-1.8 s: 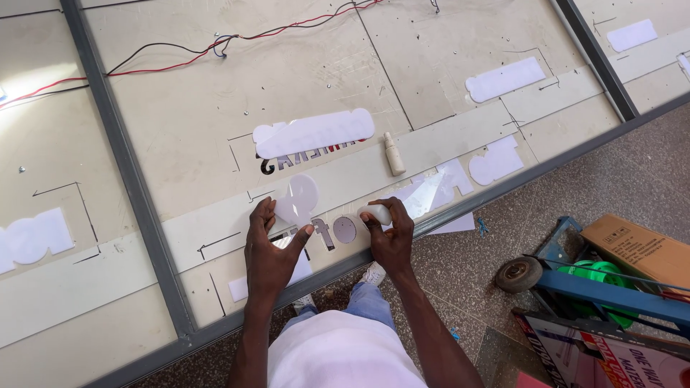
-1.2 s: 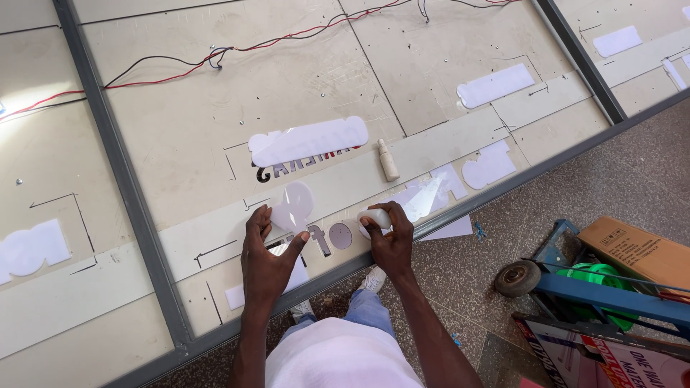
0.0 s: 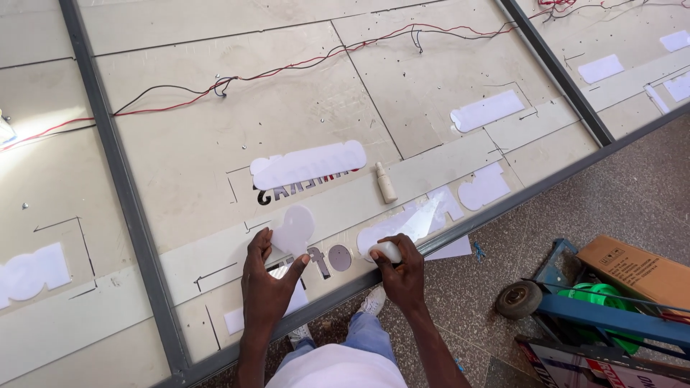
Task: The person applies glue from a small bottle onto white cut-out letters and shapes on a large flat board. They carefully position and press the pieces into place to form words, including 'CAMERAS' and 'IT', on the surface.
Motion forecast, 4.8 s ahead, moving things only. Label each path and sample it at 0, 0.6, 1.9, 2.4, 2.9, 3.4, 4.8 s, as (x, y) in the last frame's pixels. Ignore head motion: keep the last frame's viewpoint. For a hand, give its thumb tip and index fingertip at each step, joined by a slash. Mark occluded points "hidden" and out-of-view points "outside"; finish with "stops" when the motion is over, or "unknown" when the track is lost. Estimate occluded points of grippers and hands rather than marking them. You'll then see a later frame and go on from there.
small translucent glue bottle: (387, 252) (384, 257) (360, 252) (389, 218) (342, 194) stops
small rounded white acrylic cut-out: (292, 231) (291, 230) (292, 229) (298, 235) (325, 258) (338, 253) (338, 259)
left hand: (305, 259)/(267, 230) (304, 258)/(266, 229) (310, 252)/(267, 230) (307, 264)/(270, 230) (323, 289)/(300, 233) (334, 285)/(313, 228) (330, 289)/(307, 249)
right hand: (373, 250)/(380, 247) (369, 256)/(377, 254) (343, 252)/(349, 246) (382, 228)/(396, 216) (340, 209)/(344, 179) (356, 243)/(351, 236) (362, 268)/(354, 239)

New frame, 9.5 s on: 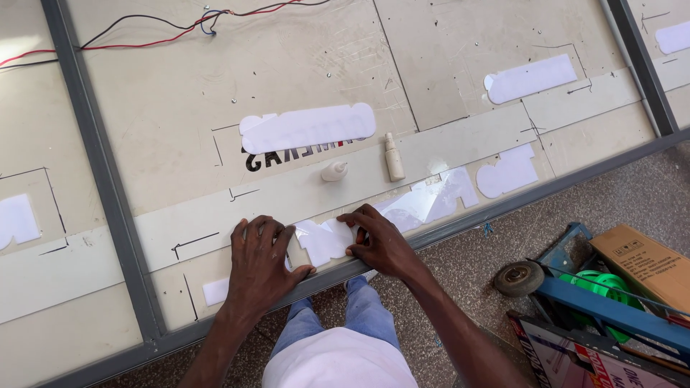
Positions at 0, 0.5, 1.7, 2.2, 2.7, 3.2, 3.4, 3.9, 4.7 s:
left hand: (308, 269)/(292, 231) (309, 268)/(291, 230) (310, 269)/(291, 229) (309, 268)/(292, 229) (315, 258)/(294, 232) (316, 257)/(298, 223) (318, 256)/(319, 239) (316, 255)/(318, 240) (327, 270)/(332, 238)
right hand: (349, 252)/(341, 221) (348, 251)/(340, 221) (350, 250)/(338, 221) (350, 249)/(338, 223) (349, 249)/(338, 226) (341, 249)/(335, 233) (340, 244)/(334, 235) (346, 243)/(337, 235) (355, 284)/(339, 245)

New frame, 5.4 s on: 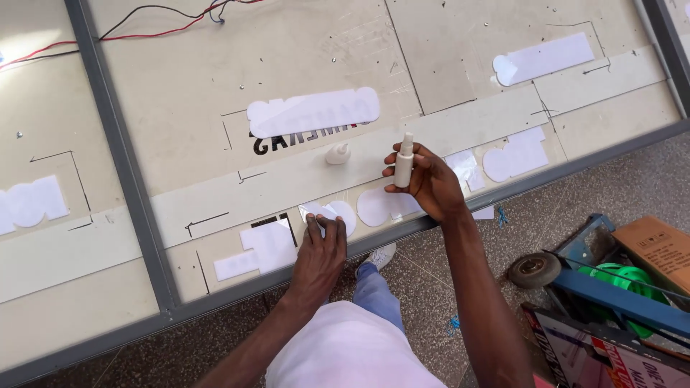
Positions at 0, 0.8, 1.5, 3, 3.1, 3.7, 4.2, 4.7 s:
slim cream spray bottle: (404, 163) (351, 190) (326, 191) (334, 238) (343, 234) (388, 221) (382, 226) (379, 168)
left hand: (329, 248)/(338, 221) (331, 246)/(342, 216) (332, 238)/(333, 220) (306, 271)/(313, 211) (305, 271)/(314, 211) (327, 255)/(337, 225) (328, 253)/(336, 223) (324, 250)/(336, 223)
right hand: (417, 157)/(395, 147) (332, 183)/(352, 196) (312, 186)/(332, 193) (324, 242)/(336, 235) (334, 236)/(346, 231) (375, 213)/(384, 218) (372, 223)/(379, 224) (381, 181)/(389, 169)

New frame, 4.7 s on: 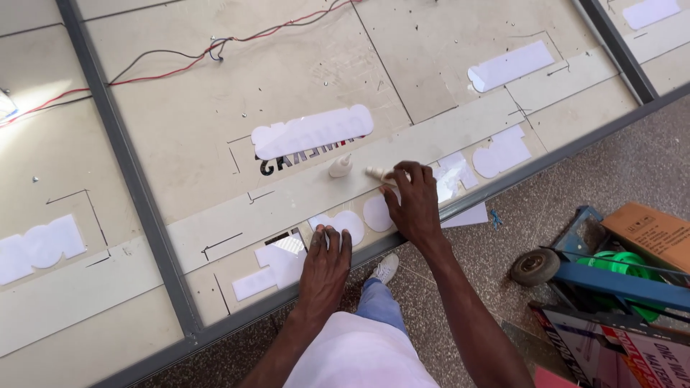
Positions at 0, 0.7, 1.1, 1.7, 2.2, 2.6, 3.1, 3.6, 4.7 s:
slim cream spray bottle: (381, 175) (467, 50) stops
right hand: (384, 187)/(390, 175) (359, 252)/(340, 229) (356, 254)/(341, 235) (362, 259)/(344, 237) (362, 257)/(344, 235) (362, 262)/(343, 233) (356, 256)/(346, 236) (361, 257)/(347, 239) (357, 257)/(352, 246)

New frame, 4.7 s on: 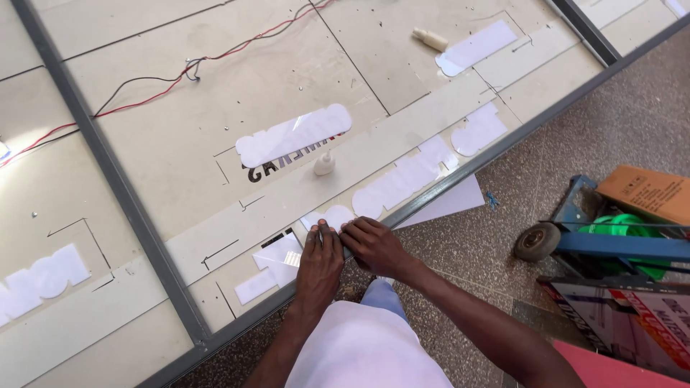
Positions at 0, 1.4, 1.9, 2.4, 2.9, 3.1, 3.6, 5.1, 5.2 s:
small translucent glue bottle: (325, 164) (325, 164) (325, 164) (325, 164) (338, 192) (359, 197) (443, 162) (424, 115) (412, 130)
slim cream spray bottle: (431, 40) (431, 40) (431, 40) (431, 40) (431, 40) (431, 40) (431, 40) (391, 115) (388, 126)
left hand: (334, 254)/(334, 230) (357, 268)/(360, 238) (349, 279)/(359, 277) (293, 278)/(286, 247) (275, 262)/(273, 246) (300, 246)/(302, 235) (414, 191)/(417, 185) (397, 117)/(396, 104) (376, 133)/(374, 120)
right hand: (352, 249)/(345, 238) (358, 218)/(331, 226) (374, 198)/(360, 203) (323, 186)/(339, 136) (325, 202)/(337, 197) (342, 201)/(352, 194) (431, 159)/(437, 156) (409, 125)/(417, 120) (398, 139)/(406, 133)

